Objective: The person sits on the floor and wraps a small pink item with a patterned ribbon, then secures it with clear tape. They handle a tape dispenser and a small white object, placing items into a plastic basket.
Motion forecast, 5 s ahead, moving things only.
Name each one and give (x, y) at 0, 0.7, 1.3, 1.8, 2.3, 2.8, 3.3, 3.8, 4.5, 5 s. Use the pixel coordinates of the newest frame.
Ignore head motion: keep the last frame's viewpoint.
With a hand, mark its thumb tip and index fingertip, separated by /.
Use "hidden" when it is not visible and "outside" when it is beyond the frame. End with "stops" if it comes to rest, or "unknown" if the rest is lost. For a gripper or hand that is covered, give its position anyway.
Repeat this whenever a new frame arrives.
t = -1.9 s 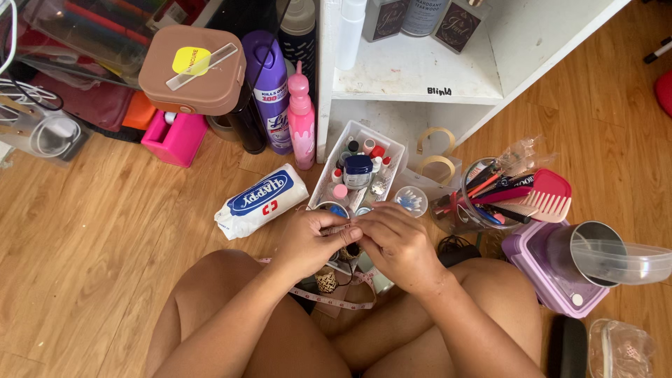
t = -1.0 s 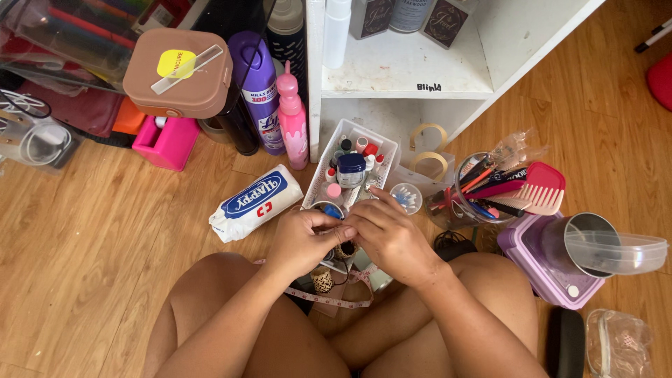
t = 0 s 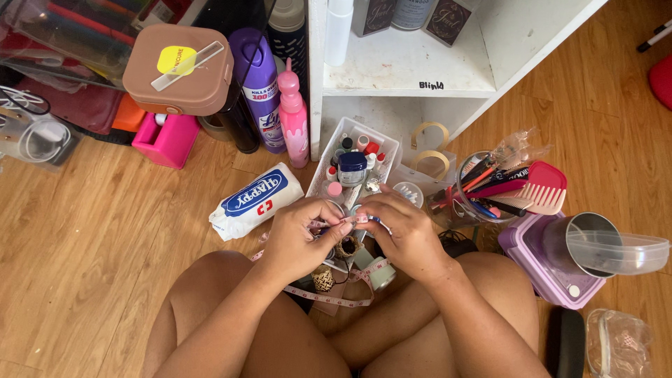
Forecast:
pink measuring tape: (357, 218) (345, 220) (343, 224) (360, 228) (350, 223) (342, 226) (340, 228) (345, 231) (354, 231) (362, 219)
left hand: (349, 225)/(339, 224) (351, 233)/(345, 222) (347, 234)/(342, 228) (353, 233)/(355, 228) (355, 236)/(341, 225) (334, 229)/(339, 225) (344, 233)/(338, 228) (337, 238)/(346, 236) (347, 233)/(356, 228) (350, 228)/(343, 219)
right hand: (360, 224)/(361, 210) (357, 225)/(352, 213) (354, 238)/(350, 225) (356, 237)/(355, 220) (358, 230)/(358, 219) (356, 233)/(352, 223) (358, 239)/(350, 226) (354, 242)/(353, 229) (352, 247)/(347, 222) (364, 224)/(366, 211)

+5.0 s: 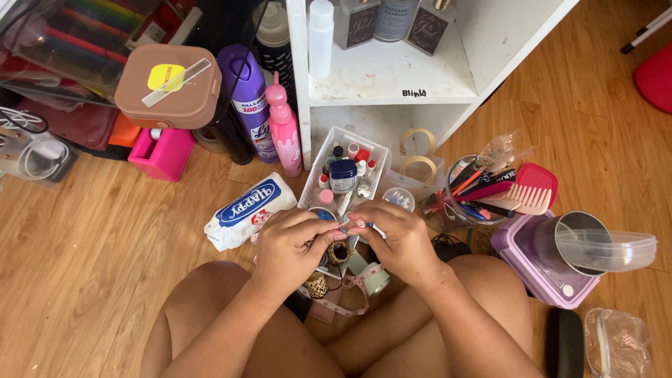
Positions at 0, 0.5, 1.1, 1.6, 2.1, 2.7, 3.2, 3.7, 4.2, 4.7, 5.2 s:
pink measuring tape: (352, 224) (333, 235) (338, 233) (345, 230) (360, 206) (355, 223) (341, 235) (343, 231) (337, 233) (348, 238) (338, 234)
left hand: (341, 233)/(333, 224) (346, 238)/(343, 233) (346, 239)/(343, 237) (340, 233)/(347, 237) (323, 225)/(319, 208) (338, 237)/(343, 223) (338, 255)/(333, 224) (335, 237)/(340, 238) (344, 242)/(338, 241) (343, 242)/(356, 245) (343, 236)/(350, 237)
right hand: (354, 229)/(356, 216) (347, 245)/(343, 229) (350, 240)/(347, 227) (344, 238)/(342, 222) (373, 215)/(375, 202) (369, 213)/(360, 211) (357, 241)/(349, 227) (357, 224)/(346, 218) (354, 240)/(345, 226) (349, 246)/(343, 228) (347, 243)/(346, 229)

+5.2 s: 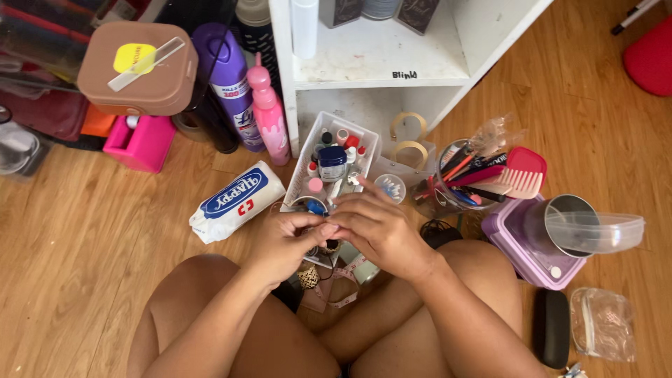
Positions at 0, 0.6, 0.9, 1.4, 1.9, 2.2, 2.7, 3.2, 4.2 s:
pink measuring tape: (326, 225) (323, 226) (336, 223) (330, 224) (336, 224) (325, 226) (338, 225) (337, 227) (344, 229)

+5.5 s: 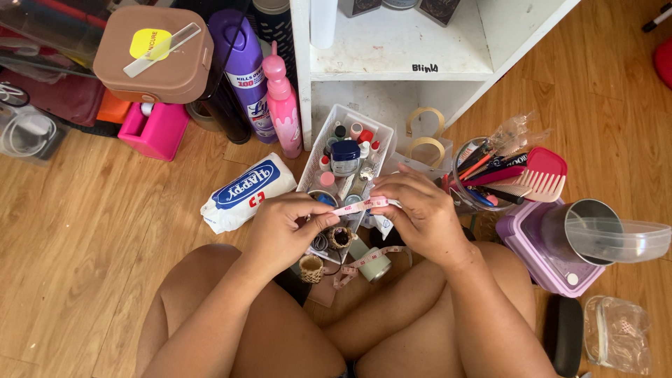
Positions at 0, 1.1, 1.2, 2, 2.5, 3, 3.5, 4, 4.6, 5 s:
pink measuring tape: (362, 206) (334, 221) (332, 222) (301, 182) (307, 187) (308, 187) (304, 192) (306, 193) stops
small tan and black woven holder: (311, 269) (311, 269) (311, 269) hidden hidden hidden (334, 243) (332, 251) (333, 258) (333, 251)
left hand: (335, 219)/(332, 210) (349, 228)/(337, 227) (347, 228)/(338, 229) (300, 185)/(307, 187) (306, 190)/(311, 187) (307, 191)/(309, 186) stops
right hand: (372, 208)/(374, 194) (352, 229)/(348, 219) (351, 229)/(345, 218) (310, 290)/(296, 277) (314, 303)/(303, 287) (317, 278)/(306, 256) (333, 256)/(331, 228) (340, 263)/(325, 240) (341, 269)/(322, 253) (338, 263)/(331, 238)

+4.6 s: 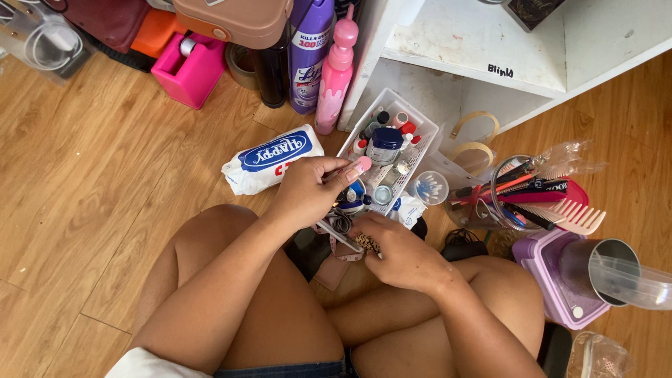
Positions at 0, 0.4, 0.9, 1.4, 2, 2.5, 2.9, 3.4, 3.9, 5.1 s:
pink measuring tape: (355, 169) (356, 169) (356, 168) (356, 171) (353, 163) (358, 161) (357, 163) (359, 167) (379, 187) (377, 197)
mint green mini fan: hidden hidden hidden hidden (379, 240) (642, 114) (595, 47) (608, 26) (611, 33) (611, 33)
small tan and black woven holder: (366, 242) (363, 234) (369, 237) (374, 235) (380, 231) stops
left hand: (362, 169)/(359, 167) (359, 171)/(354, 167) (358, 172)/(354, 169) (361, 172)/(356, 168) (351, 168)/(352, 167) (360, 164)/(360, 164) (358, 167)/(359, 167) (357, 172)/(355, 173) (368, 195)/(379, 197) (360, 192)/(371, 205)
right hand: (370, 254)/(352, 234) (363, 247)/(361, 221) (364, 252)/(359, 225) (354, 253)/(349, 218) (382, 258)/(388, 214) (643, 110)/outside (550, 57)/(635, 34) (555, 57)/outside (375, 203)/(374, 178) (378, 209)/(376, 185)

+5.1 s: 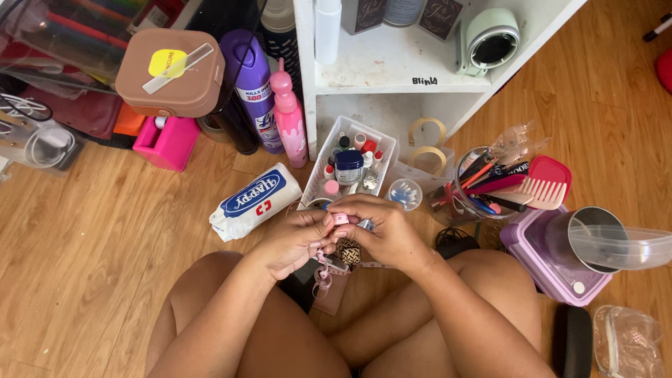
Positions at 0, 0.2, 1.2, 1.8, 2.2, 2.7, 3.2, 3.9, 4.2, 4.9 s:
pink measuring tape: (340, 218) (349, 208) (338, 213) (346, 222) (339, 221) (344, 229) (348, 225) (345, 230) (350, 227) (345, 232)
left hand: (326, 218)/(341, 227) (336, 217)/(348, 223) (319, 219)/(315, 220) (343, 213)/(349, 230) (344, 224)/(351, 222) (348, 232)/(358, 227) (345, 231)/(342, 237) (339, 236)/(357, 233) (348, 233)/(352, 240) (350, 233)/(352, 239)
right hand: (340, 230)/(334, 208) (348, 215)/(345, 202) (348, 217)/(348, 206) (357, 227)/(347, 214) (349, 232)/(342, 215) (351, 236)/(344, 219) (352, 231)/(346, 217) (348, 246)/(338, 221) (356, 233)/(352, 220) (352, 233)/(347, 222)

